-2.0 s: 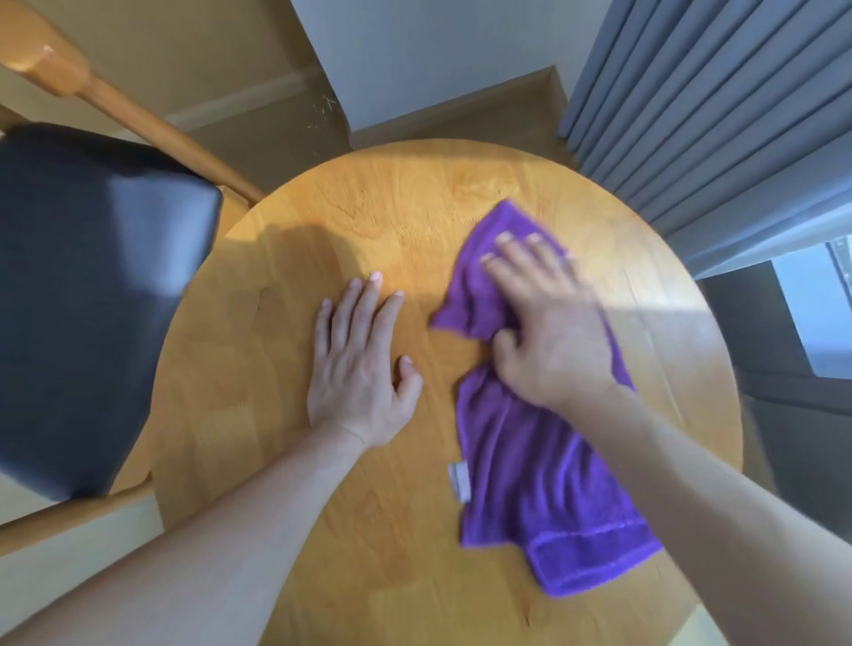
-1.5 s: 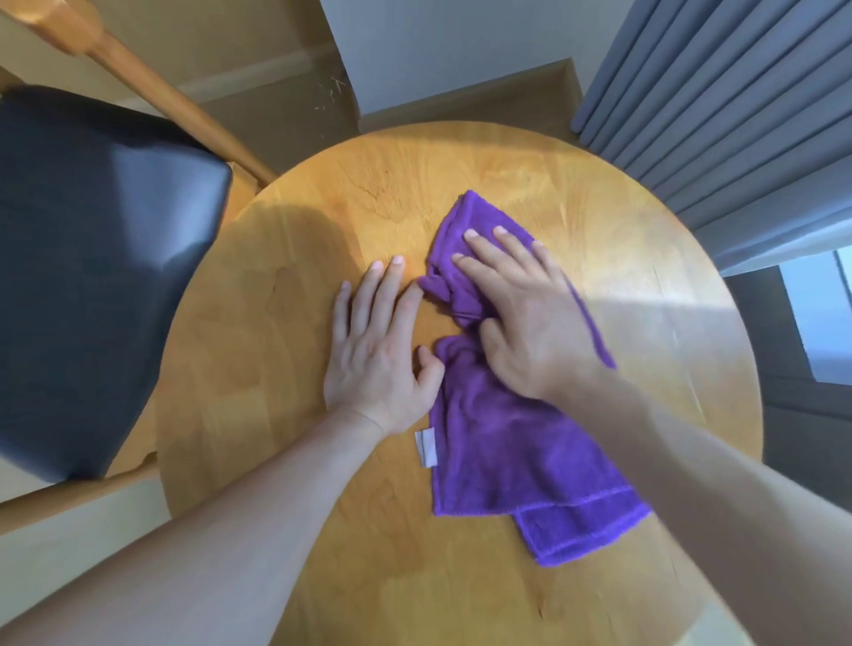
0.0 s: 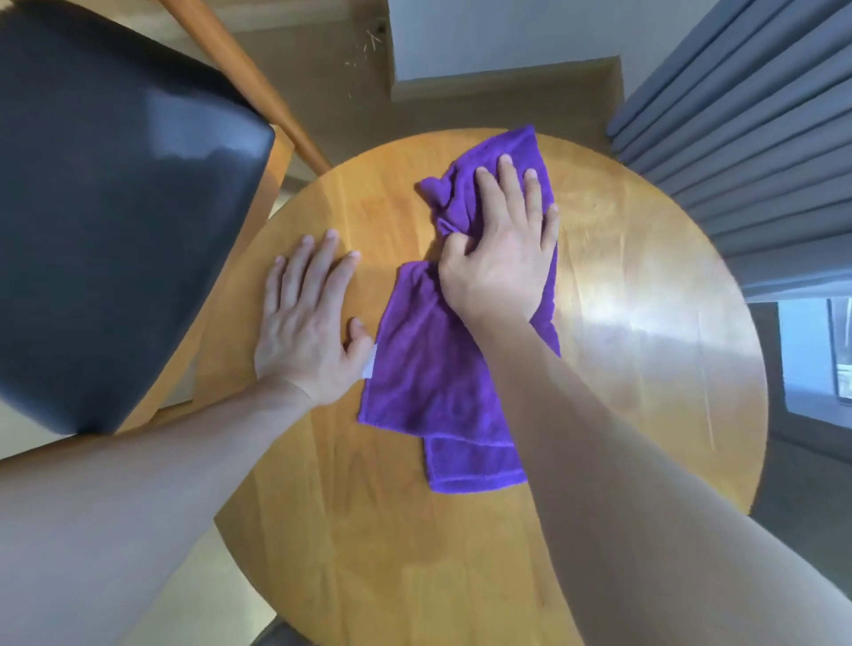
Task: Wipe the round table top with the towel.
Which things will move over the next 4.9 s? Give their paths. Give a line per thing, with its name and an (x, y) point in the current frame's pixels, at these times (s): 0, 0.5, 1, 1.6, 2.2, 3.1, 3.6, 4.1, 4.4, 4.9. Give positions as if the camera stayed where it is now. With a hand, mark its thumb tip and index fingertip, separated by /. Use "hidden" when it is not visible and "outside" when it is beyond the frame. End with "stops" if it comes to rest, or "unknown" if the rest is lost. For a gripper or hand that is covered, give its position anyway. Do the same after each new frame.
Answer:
purple towel: (466, 320) (440, 296) (407, 298) (413, 310) (446, 327) (468, 340) (459, 431) (367, 496) (402, 578) (391, 607)
left hand: (351, 321)/(346, 252) (356, 324)/(348, 254) (358, 322)/(342, 267) (359, 323)/(346, 265) (354, 322)/(346, 260) (351, 314)/(345, 254) (342, 315)/(346, 255) (268, 424)/(277, 353) (283, 524)/(311, 468) (329, 611)/(340, 537)
right hand: (464, 238)/(485, 175) (420, 196)/(420, 144) (362, 207)/(341, 163) (386, 233)/(354, 190) (435, 267)/(413, 208) (504, 283)/(543, 226) (482, 369)/(508, 309) (316, 444)/(315, 360) (330, 554)/(324, 483) outside/(405, 622)

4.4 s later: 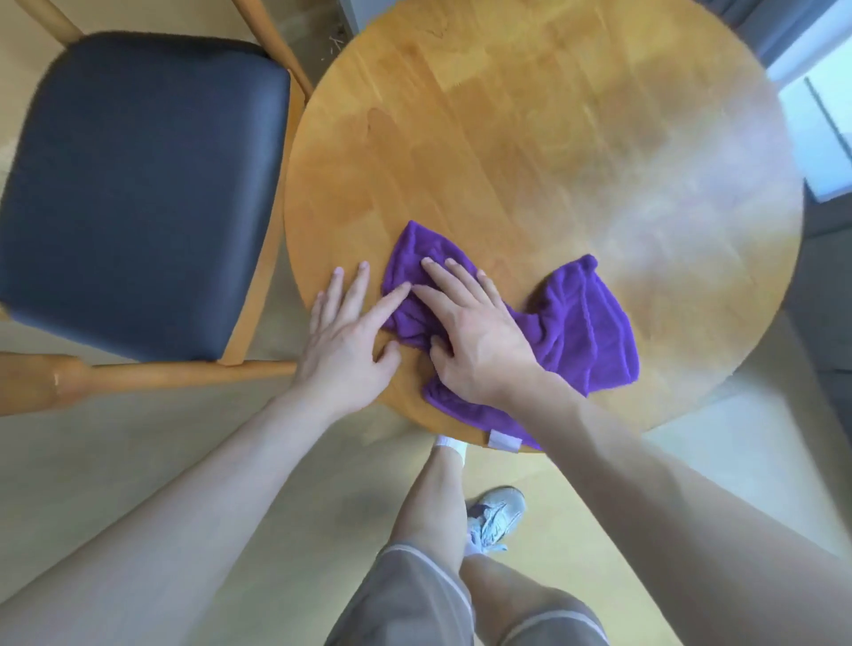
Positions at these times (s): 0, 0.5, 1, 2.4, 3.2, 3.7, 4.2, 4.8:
purple towel: (513, 340) (511, 361) (509, 363) (721, 106) (614, 52) (393, 90) (404, 213) (581, 301)
left hand: (392, 343)/(403, 275) (457, 390)/(447, 319) (466, 428)/(479, 331) (710, 160)/(655, 77) (585, 98)/(534, 21) (372, 151)/(308, 104) (419, 287)/(350, 250) (596, 329)/(541, 339)
right hand: (442, 339)/(418, 282) (520, 427)/(528, 368) (498, 418)/(540, 345) (732, 143)/(781, 64) (621, 44)/outside (386, 93)/(401, 33) (413, 236)/(394, 177) (617, 328)/(566, 282)

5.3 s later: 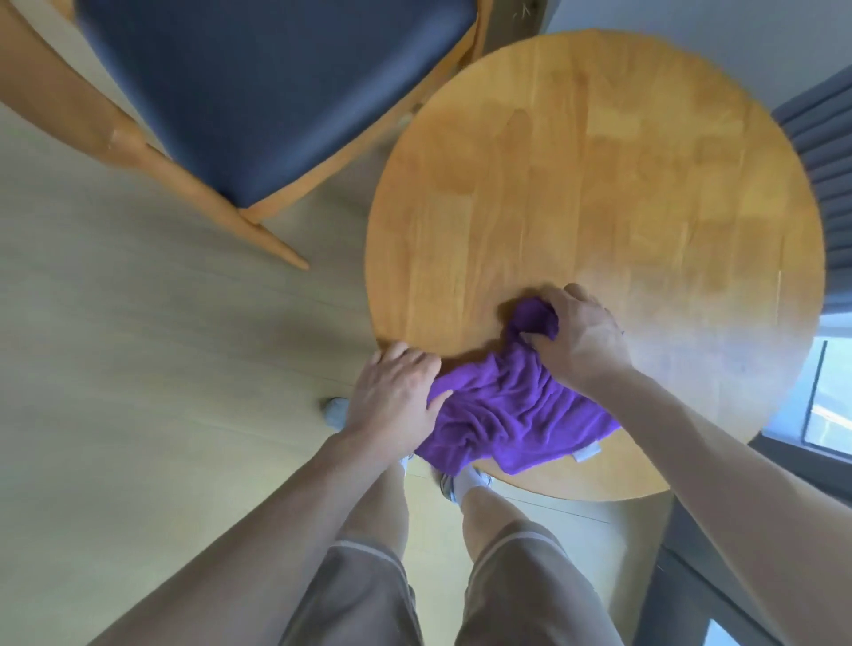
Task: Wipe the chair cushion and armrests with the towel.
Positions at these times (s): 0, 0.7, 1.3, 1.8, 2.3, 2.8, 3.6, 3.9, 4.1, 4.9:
purple towel: (513, 400) (254, 217) outside outside outside outside outside (391, 16) (361, 41) (401, 37)
left hand: (444, 390)/(427, 386) (159, 202)/(144, 204) outside outside outside outside outside (302, 9)/outside (299, 5)/outside (300, 2)/outside
right hand: (524, 335)/(536, 298) (326, 140)/(356, 174) outside/(316, 2) outside outside (268, 11)/outside outside outside (397, 23)/(429, 3) outside

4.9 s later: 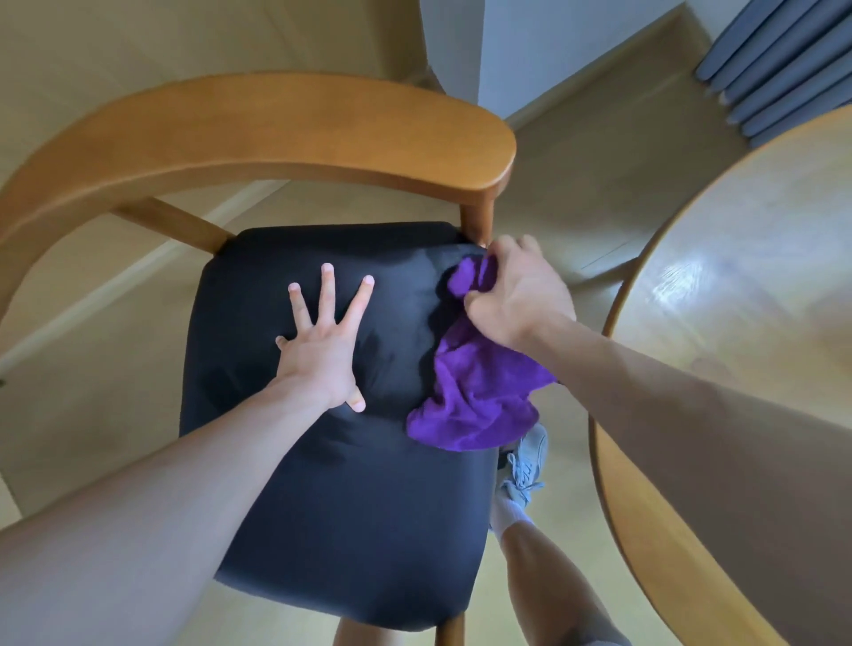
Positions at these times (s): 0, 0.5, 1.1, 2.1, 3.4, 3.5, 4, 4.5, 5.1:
purple towel: (479, 366) (493, 404) (473, 340) (475, 313) (461, 368) (454, 376) (462, 361) (471, 361) (481, 439)
right hand: (474, 290)/(487, 266) (468, 346)/(470, 333) (453, 312)/(448, 284) (452, 289)/(455, 248) (418, 397)/(408, 368) (428, 382)/(425, 382) (411, 380)/(398, 341) (398, 360)/(401, 330) (474, 386)/(476, 370)

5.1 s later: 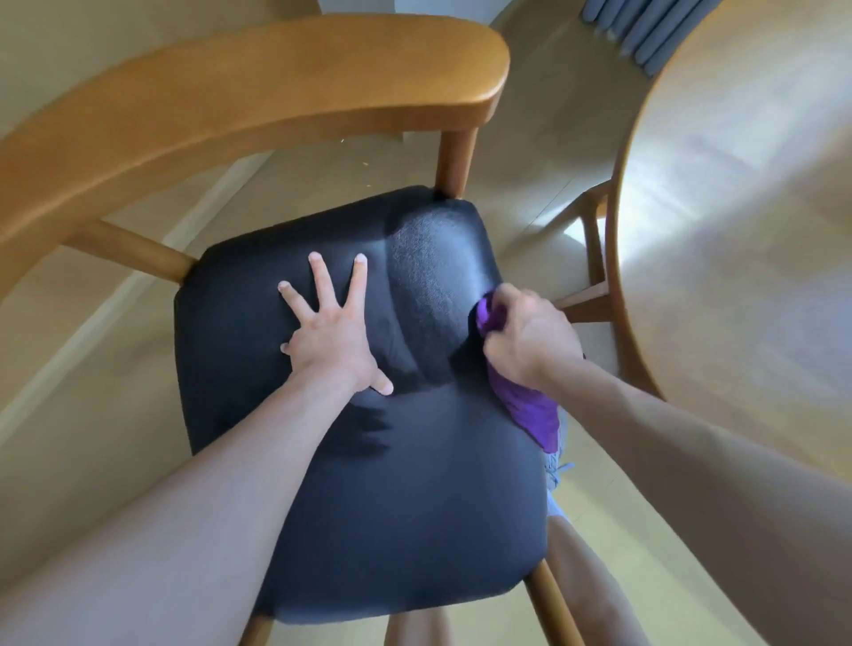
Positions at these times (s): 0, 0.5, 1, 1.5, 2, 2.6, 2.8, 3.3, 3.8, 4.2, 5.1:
purple towel: (519, 380) (511, 361) (497, 373) (493, 433) (515, 502) (560, 529) (535, 465) (576, 531) (640, 601) (556, 495) (526, 504)
left hand: (391, 391)/(361, 253) (395, 391)/(363, 252) (408, 455)/(371, 332) (409, 456)/(369, 331) (405, 458)/(399, 363) (420, 500)/(405, 381) (413, 499)/(385, 415) (425, 537)/(390, 418) (423, 540)/(389, 419) (421, 543)/(388, 420) (409, 560)/(351, 459)
right hand: (497, 331)/(492, 316) (456, 379)/(452, 361) (433, 377)/(433, 351) (462, 379)/(465, 354) (502, 472)/(495, 452) (536, 482)/(531, 462) (512, 438)/(506, 407) (541, 453)/(529, 422) (594, 542)/(567, 520) (540, 541)/(507, 504) (497, 575)/(456, 556)

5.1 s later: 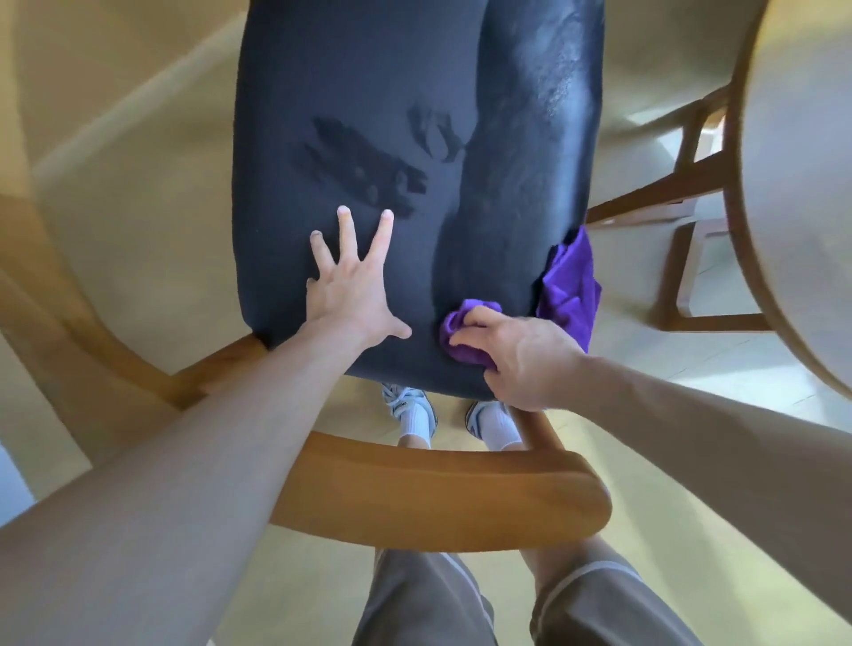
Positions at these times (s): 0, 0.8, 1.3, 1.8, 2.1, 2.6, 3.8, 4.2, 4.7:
purple towel: (539, 309) (519, 359) (535, 352) (510, 321) (534, 318) (532, 340) (515, 330) (477, 349) (425, 342)
left hand: (406, 333)/(384, 209) (409, 333)/(385, 209) (392, 326)/(379, 298) (398, 425)/(410, 439) (387, 436)/(395, 442) (394, 430)/(398, 436) (398, 430)/(399, 441) (397, 434)/(399, 439) (400, 440)/(398, 449)
right hand: (487, 363)/(452, 342) (507, 366)/(497, 374) (530, 368)/(493, 355) (469, 355)/(417, 355) (527, 392)/(529, 395) (573, 368)/(514, 387) (509, 400)/(503, 400) (405, 366)/(359, 353) (340, 349)/(327, 362)

